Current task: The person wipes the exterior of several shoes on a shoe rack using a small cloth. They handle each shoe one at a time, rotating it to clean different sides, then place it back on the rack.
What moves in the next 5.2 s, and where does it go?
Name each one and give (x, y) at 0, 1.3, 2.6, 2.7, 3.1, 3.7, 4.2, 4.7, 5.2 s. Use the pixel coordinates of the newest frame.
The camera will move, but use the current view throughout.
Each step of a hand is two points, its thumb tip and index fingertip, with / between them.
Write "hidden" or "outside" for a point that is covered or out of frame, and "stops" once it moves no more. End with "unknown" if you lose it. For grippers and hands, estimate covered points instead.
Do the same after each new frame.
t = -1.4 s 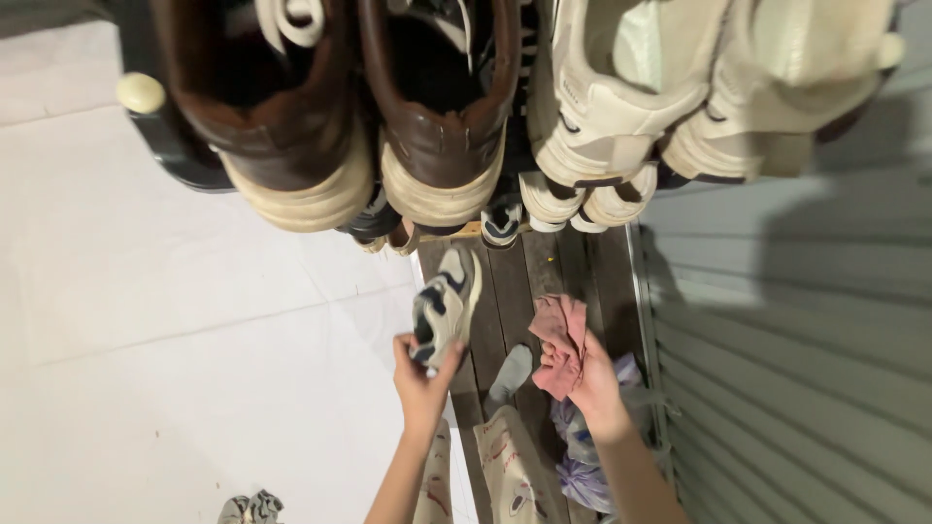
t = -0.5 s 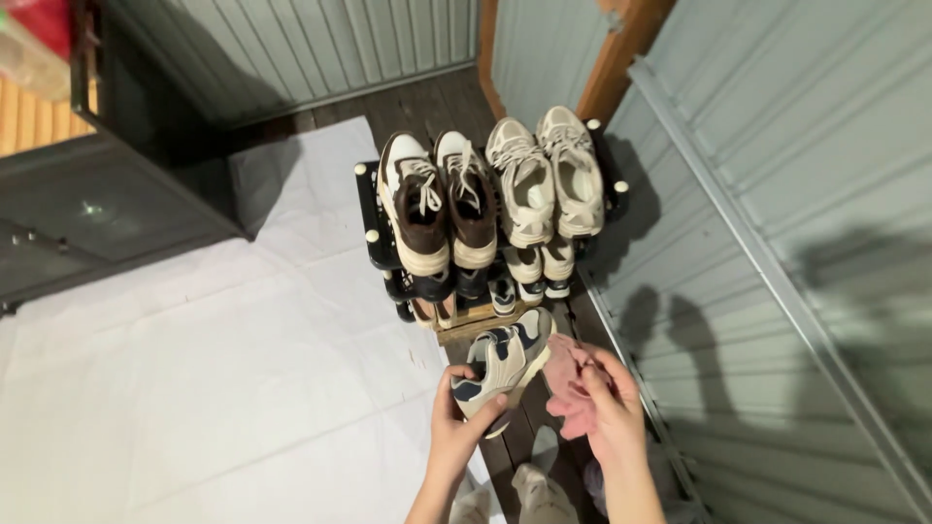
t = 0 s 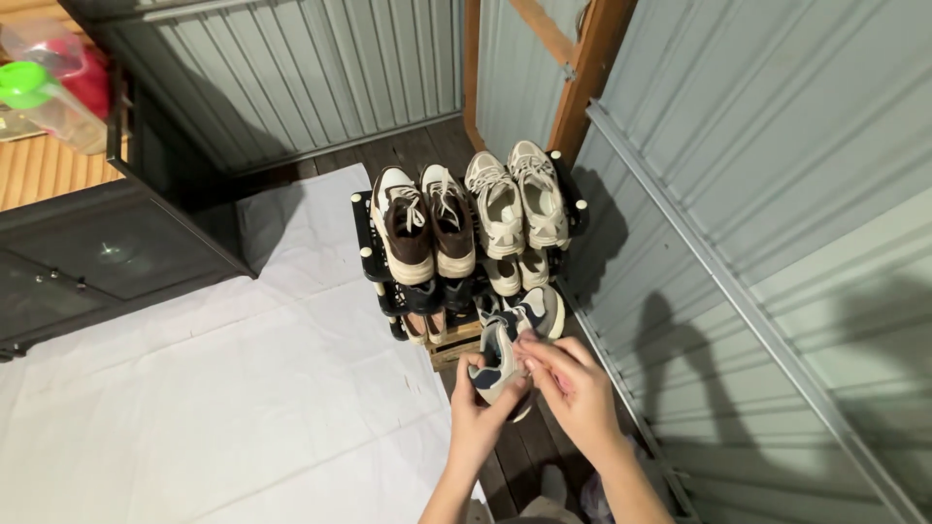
small cream and navy velcro sneaker: (513, 339) (660, 370) (579, 353) (568, 356) (555, 370) (558, 395) (547, 380) (547, 369) (537, 370)
pink cloth: (527, 344) (687, 396) (599, 385) (593, 402) (578, 408) (608, 390) (573, 422) (592, 375) (601, 363)
left hand: (521, 380)/(488, 374) (676, 421)/(630, 398) (604, 412)/(556, 391) (587, 416)/(542, 394) (581, 442)/(527, 403) (556, 447)/(514, 413) (539, 425)/(501, 392) (535, 391)/(502, 380) (526, 393)/(496, 385)
right hand: (531, 364)/(519, 343) (696, 412)/(687, 395) (608, 399)/(594, 371) (601, 408)/(584, 385) (583, 418)/(570, 382) (610, 400)/(612, 384) (580, 432)/(572, 423) (589, 391)/(585, 382) (603, 371)/(598, 367)

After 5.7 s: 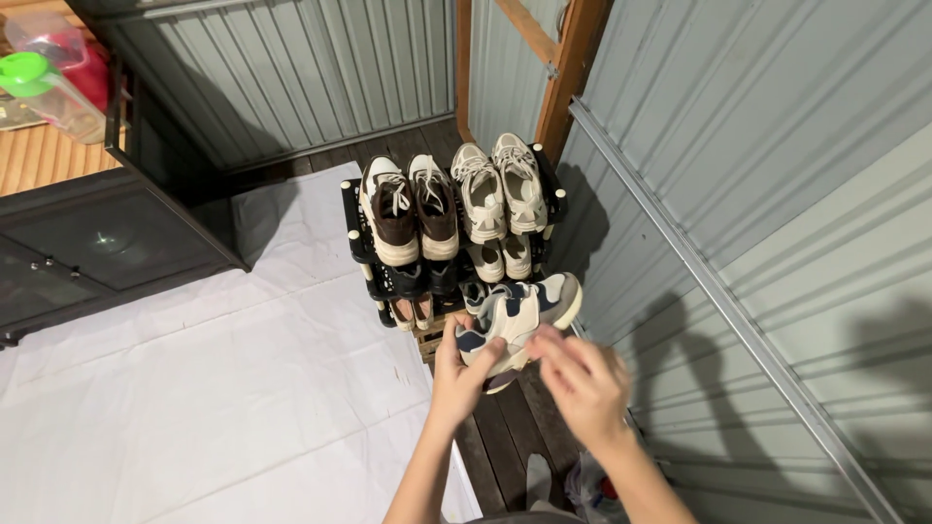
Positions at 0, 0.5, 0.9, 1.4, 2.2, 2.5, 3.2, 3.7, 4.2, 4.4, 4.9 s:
small cream and navy velcro sneaker: (517, 322) (518, 314) (510, 313) (517, 305) (510, 271) (513, 271) (516, 293) (517, 292) (520, 286) (526, 292) (532, 316)
pink cloth: (546, 341) (597, 309) (613, 291) (580, 315) (567, 334) (605, 293) (560, 293) (552, 296) (571, 327) (565, 324) (577, 331)
left hand: (497, 340)/(476, 336) (497, 332)/(476, 326) (469, 323)/(468, 317) (472, 303)/(499, 307) (476, 301)/(484, 299) (510, 317)/(473, 307) (533, 338)/(484, 316) (529, 342)/(490, 320) (532, 340)/(497, 287) (538, 345)/(514, 281) (547, 344)/(481, 270)
right hand: (544, 349)/(539, 343) (580, 296)/(575, 284) (625, 264)/(624, 255) (585, 281)/(584, 268) (568, 326)/(565, 299) (600, 275)/(607, 253) (547, 288)/(538, 274) (543, 302)/(538, 290) (547, 343)/(557, 306) (538, 339)/(555, 298) (555, 315)/(571, 291)

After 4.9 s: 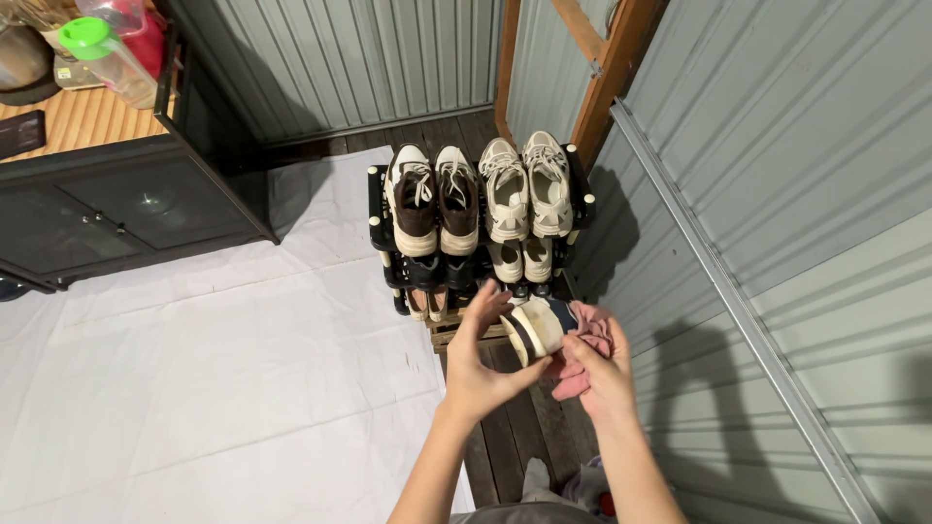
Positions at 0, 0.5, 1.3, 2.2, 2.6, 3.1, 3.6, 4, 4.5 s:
small cream and navy velcro sneaker: (537, 329) (545, 326) (527, 318) (532, 318) (537, 324) (506, 304) (504, 304) (521, 294) (522, 293)
pink cloth: (584, 349) (596, 340) (596, 373) (578, 372) (577, 370) (530, 359) (557, 363) (544, 348) (531, 339)
left hand: (548, 360)/(489, 276) (476, 331)/(489, 304) (498, 315)/(537, 314) (504, 320)/(538, 316) (510, 324)/(545, 325) (513, 325)/(495, 321) (485, 314)/(488, 308) (523, 329)/(497, 300) (517, 318)/(499, 286)
right hand: (563, 330)/(582, 307) (571, 331)/(593, 300) (562, 383)/(569, 353) (561, 360)/(561, 346) (557, 362)/(563, 346) (525, 371)/(524, 360) (551, 371)/(550, 354) (535, 357)/(532, 348) (525, 359)/(524, 342)

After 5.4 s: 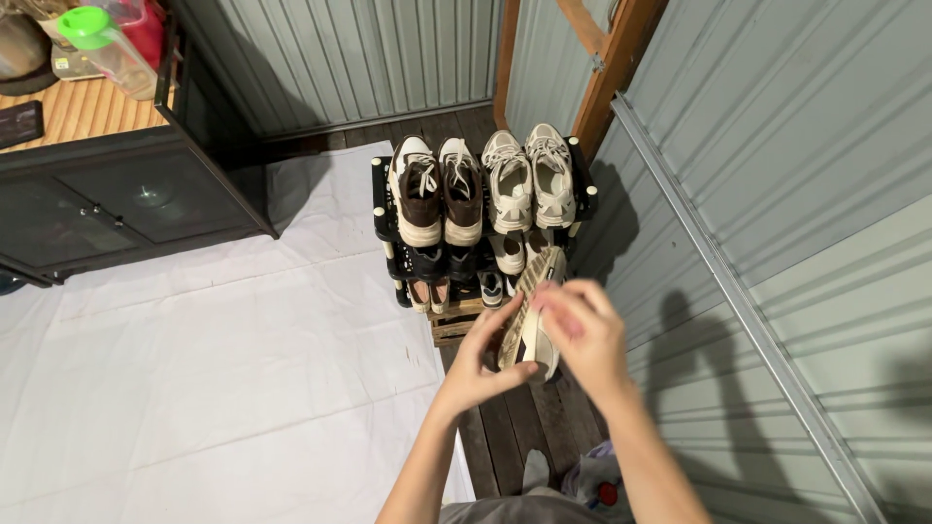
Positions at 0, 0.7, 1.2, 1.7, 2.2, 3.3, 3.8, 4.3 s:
small cream and navy velcro sneaker: (533, 317) (577, 341) (580, 348) (537, 360) (496, 351) (494, 327) (500, 318) (509, 298)
pink cloth: (561, 313) (638, 288) (651, 287) (589, 334) (576, 363) (517, 362) (515, 377) (534, 346)
left hand: (543, 370)/(522, 291) (563, 383)/(561, 315) (550, 384)/(561, 320) (514, 410)/(528, 345) (487, 424)/(480, 366) (494, 396)/(470, 317) (499, 382)/(474, 311) (520, 358)/(482, 296)
right hand: (543, 309)/(534, 298) (618, 284)/(615, 275) (635, 282)/(629, 272) (574, 338)/(567, 324) (580, 340)/(573, 319) (513, 372)/(502, 363) (509, 394)/(494, 375) (533, 359)/(527, 345)

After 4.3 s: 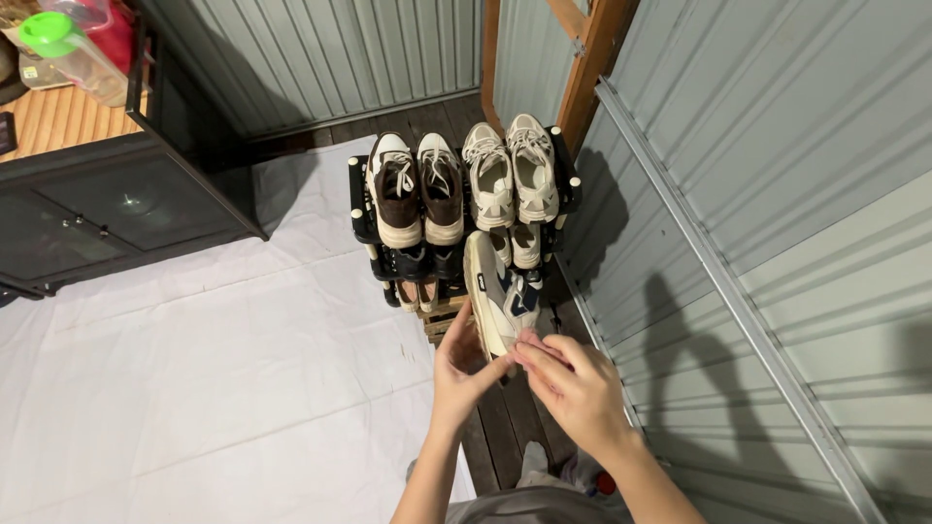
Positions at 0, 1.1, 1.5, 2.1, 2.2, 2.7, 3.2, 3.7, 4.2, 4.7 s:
small cream and navy velcro sneaker: (501, 297) (627, 281) (660, 283) (688, 293) (690, 294) (628, 298) (521, 305) (452, 331) (477, 336) (539, 326)
pink cloth: (527, 345) (719, 310) (774, 322) (737, 335) (754, 333) (742, 341) (603, 341) (516, 374) (545, 381) (624, 371)
left hand: (514, 357)/(473, 296) (651, 345)/(610, 283) (678, 345)/(637, 280) (696, 355)/(655, 284) (699, 355)/(658, 284) (600, 342)/(615, 305) (494, 350)/(519, 317) (426, 377)/(454, 339) (447, 385)/(472, 345) (510, 379)/(530, 337)
right hand: (527, 358)/(520, 345) (682, 318)/(705, 285) (738, 299)/(745, 314) (725, 314)/(720, 314) (735, 310)/(730, 313) (746, 310)/(742, 303) (558, 335)/(579, 339) (486, 356)/(494, 359) (520, 364)/(529, 345) (587, 352)/(588, 327)

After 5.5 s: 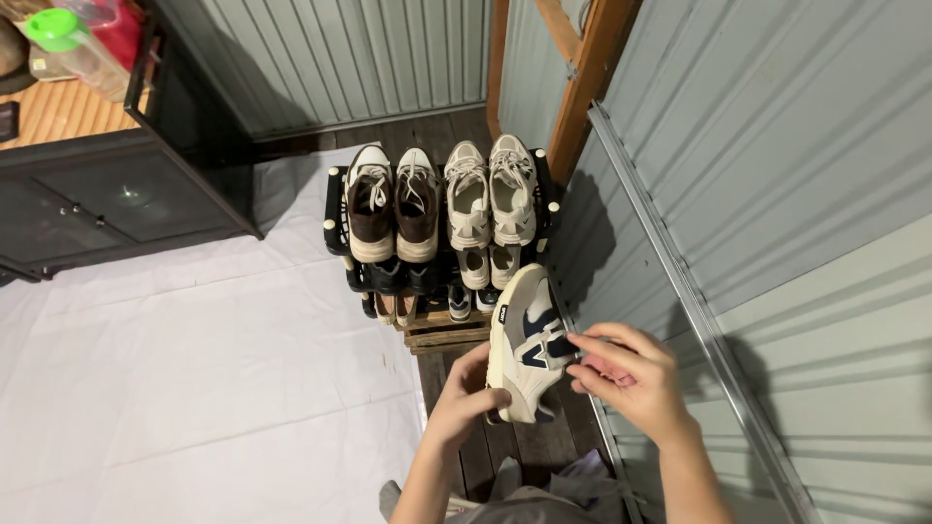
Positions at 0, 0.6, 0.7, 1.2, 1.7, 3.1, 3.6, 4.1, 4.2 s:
small cream and navy velcro sneaker: (527, 344) (556, 342) (551, 348) (533, 330) (507, 322) (400, 283) (481, 312) (532, 324) (539, 331)
pink cloth: (612, 371) (643, 342) (667, 333) (611, 370) (595, 329) (476, 342) (537, 327) (632, 327) (654, 321)
left hand: (507, 395)/(517, 349) (549, 403)/(530, 330) (541, 409)/(542, 352) (531, 390)/(512, 325) (508, 379)/(478, 314) (399, 307)/(402, 287) (467, 323)/(485, 315) (515, 353)/(528, 335) (521, 369)/(529, 338)
right hand: (572, 369)/(575, 338) (629, 324)/(625, 324) (656, 313)/(654, 306) (579, 344)/(585, 341) (603, 317)/(591, 312) (466, 339)/(459, 323) (529, 334)/(536, 319) (626, 325)/(628, 314) (660, 312)/(664, 290)

